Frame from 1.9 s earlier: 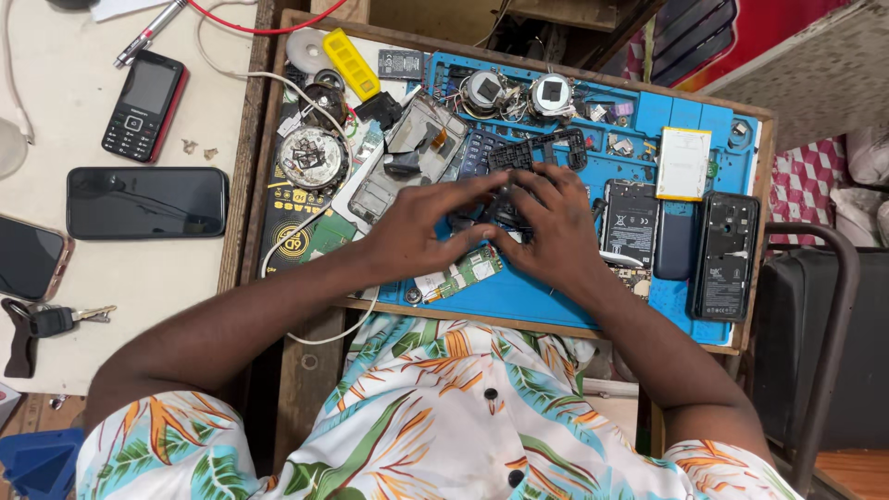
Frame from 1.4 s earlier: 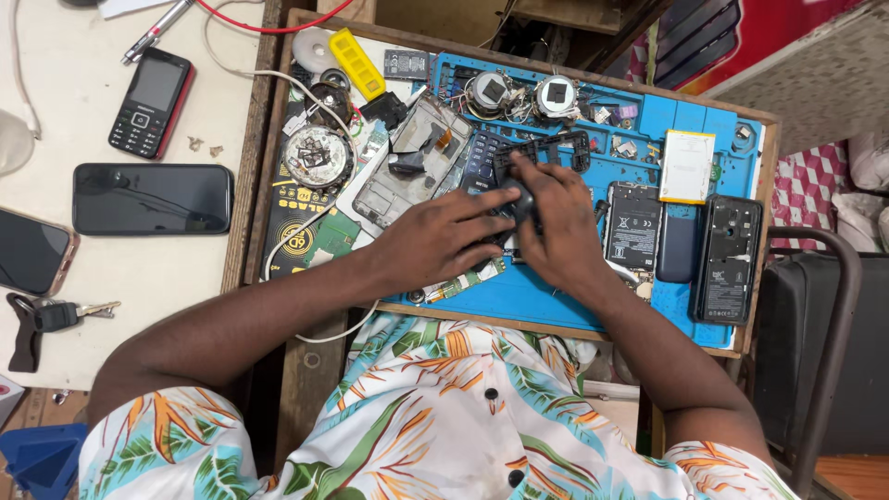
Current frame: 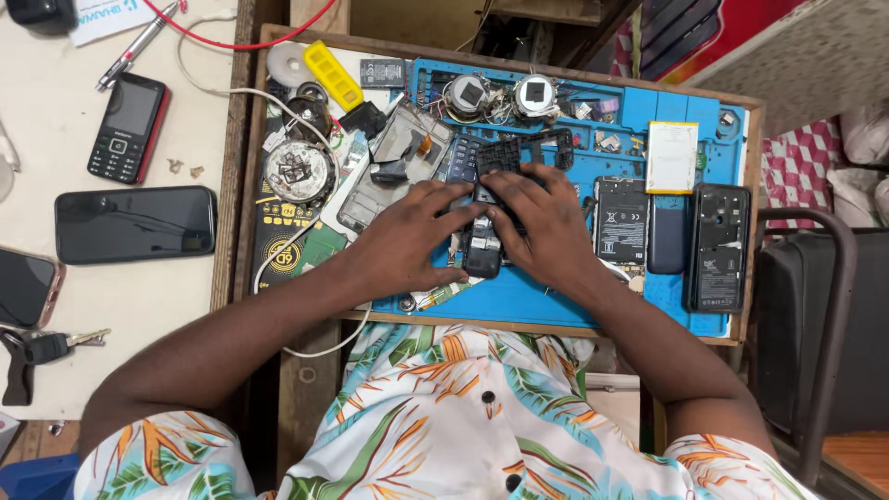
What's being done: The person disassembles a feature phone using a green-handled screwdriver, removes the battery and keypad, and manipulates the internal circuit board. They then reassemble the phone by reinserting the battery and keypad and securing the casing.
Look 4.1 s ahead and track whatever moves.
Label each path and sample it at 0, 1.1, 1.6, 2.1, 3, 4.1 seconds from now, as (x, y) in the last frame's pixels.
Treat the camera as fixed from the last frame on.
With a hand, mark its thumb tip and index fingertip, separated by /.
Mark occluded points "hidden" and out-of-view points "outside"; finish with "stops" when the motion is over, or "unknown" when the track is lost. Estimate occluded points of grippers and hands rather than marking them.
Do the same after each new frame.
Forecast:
left hand: (461, 280)/(477, 207) (466, 290)/(468, 193) (459, 280)/(465, 199) (420, 253)/(467, 207) (443, 236)/(472, 202) (421, 218)/(440, 175)
right hand: (494, 215)/(489, 179) (477, 234)/(481, 177) (477, 231)/(479, 175) (478, 233)/(479, 180) stops

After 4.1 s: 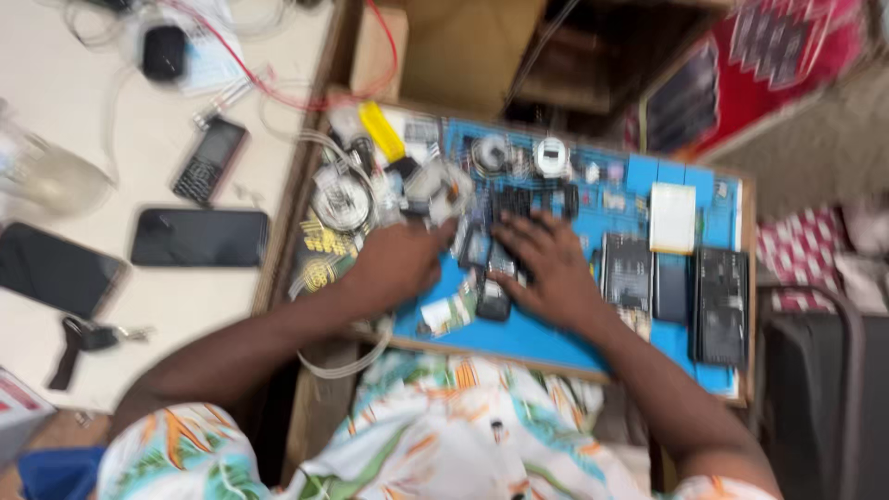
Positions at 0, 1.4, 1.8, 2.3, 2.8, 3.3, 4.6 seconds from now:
black feature phone: (496, 282) (496, 282) (473, 277) stops
green-handled screwdriver: hidden (566, 213) (554, 208) (531, 228) (533, 228) (529, 228) (526, 242)
left hand: (433, 262)/(450, 223) (482, 340)/(500, 230) (463, 322)/(503, 238) (459, 324)/(499, 240) (467, 330)/(493, 243) (465, 330)/(482, 245) (459, 328)/(492, 233)
right hand: (490, 278)/(494, 229) (552, 219)/(571, 185) (542, 217)/(585, 176) (520, 243)/(550, 197) (521, 243)/(550, 199) (518, 243)/(546, 201) (526, 252)/(547, 225)

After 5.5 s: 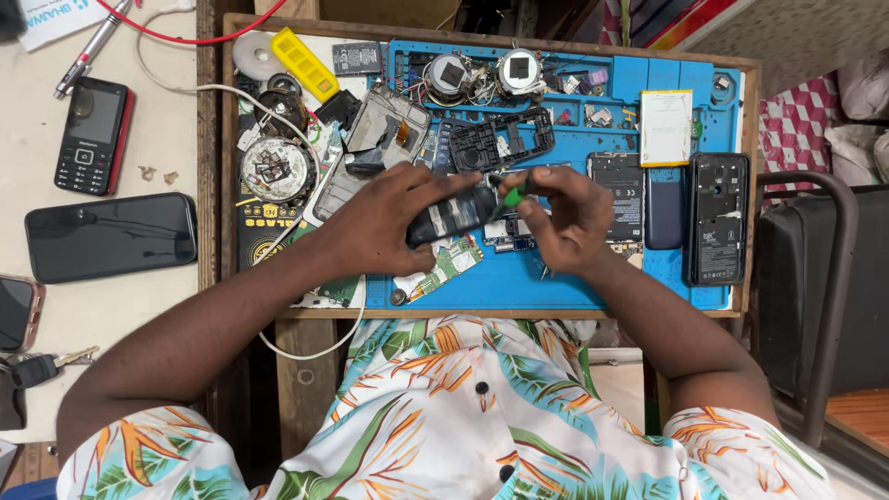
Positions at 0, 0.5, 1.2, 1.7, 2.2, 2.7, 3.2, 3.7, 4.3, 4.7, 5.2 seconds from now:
green-handled screwdriver: (513, 197) (513, 209) (509, 221) (498, 239) (508, 216) (560, 164) (533, 170) (524, 172) (532, 173) (543, 181) (534, 176)
left hand: (428, 263)/(477, 175) (428, 255)/(476, 179) (427, 250)/(475, 173) (427, 253)/(472, 167) (429, 255)/(472, 169) (430, 253)/(473, 173) (429, 255)/(475, 177) (428, 254)/(473, 176) (423, 248)/(480, 176) stops
right hand: (512, 210)/(536, 173) (499, 222)/(532, 183) (518, 226)/(528, 210) (491, 245)/(507, 238) (503, 229)/(525, 202) (547, 177)/(592, 138) (525, 185)/(564, 147) (519, 187)/(555, 151) (525, 188)/(569, 149) (538, 194)/(584, 158) (527, 191)/(571, 157)

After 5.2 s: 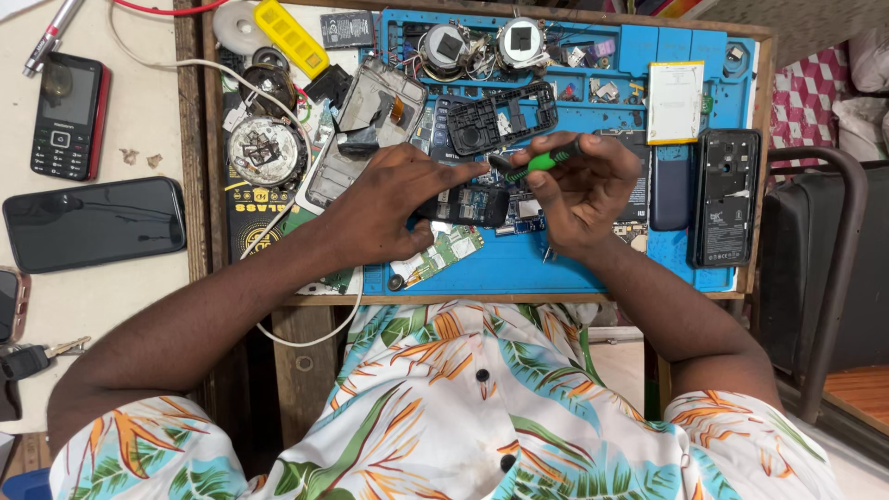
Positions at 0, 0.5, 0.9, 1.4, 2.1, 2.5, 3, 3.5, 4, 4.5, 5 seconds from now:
green-handled screwdriver: (539, 162) (532, 162) (531, 157) (526, 163) (522, 163) (512, 164) (512, 158) (514, 169) stops
left hand: (421, 233)/(482, 163) (422, 235)/(483, 162) (427, 235)/(484, 159) (429, 237)/(478, 147) (427, 234)/(474, 138) (424, 233)/(473, 136) (424, 230)/(474, 134) (423, 248)/(476, 163) stops
right hand: (531, 179)/(579, 143) (526, 177)/(572, 140) (529, 172)/(573, 134) (515, 182)/(551, 145) (513, 182)/(549, 149) (507, 177)/(537, 142) (504, 183)/(531, 145) (506, 186)/(534, 149) (501, 194)/(534, 160) (507, 188)/(533, 152) (499, 194)/(532, 155)

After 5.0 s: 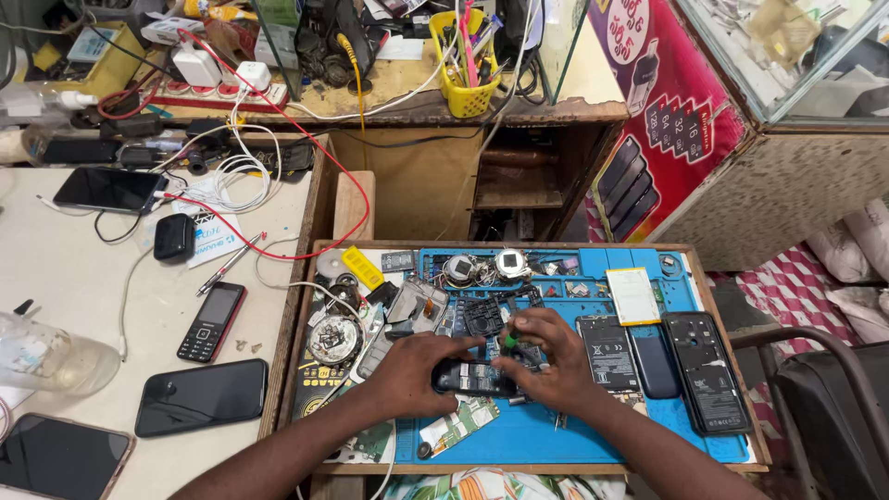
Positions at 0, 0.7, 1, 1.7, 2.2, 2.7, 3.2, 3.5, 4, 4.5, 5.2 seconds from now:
green-handled screwdriver: (510, 340) (510, 332) (509, 334) (509, 334) (513, 329) stops
left hand: (447, 403)/(481, 339) (449, 401)/(475, 350) (450, 402)/(476, 347) (452, 400)/(475, 350) (451, 402)/(478, 352) (457, 397)/(479, 351) (457, 395)/(476, 348) (459, 395)/(478, 348) (464, 393)/(476, 346) stops
right hand: (504, 359)/(516, 323) (505, 351)/(517, 309) (507, 350)/(513, 314) (505, 353)/(517, 309) (510, 346)/(518, 304) (515, 347)/(524, 303) (505, 349)/(521, 305) (513, 343)/(523, 298) (510, 341)/(519, 300) (509, 349)/(518, 310) (510, 344)/(516, 307)

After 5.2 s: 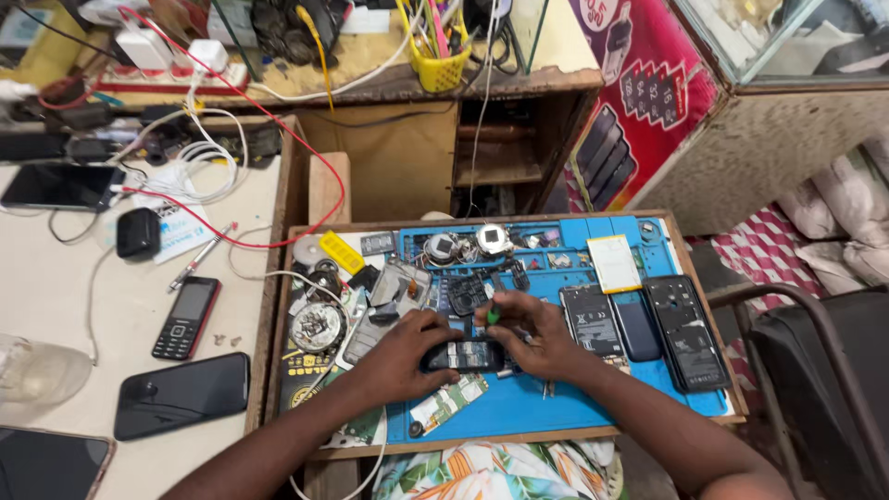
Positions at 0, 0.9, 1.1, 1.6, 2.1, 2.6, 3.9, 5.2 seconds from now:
green-handled screwdriver: (492, 317) (495, 314) (496, 317) (500, 316) (505, 312) (492, 315) (480, 332) (497, 335)
right hand: (492, 336)/(496, 299) (489, 337)/(501, 292) (491, 337)/(500, 293) (496, 334)/(507, 292) (501, 329)/(515, 292) (493, 335)/(514, 299) (482, 347)/(494, 312) (491, 351)/(508, 304)

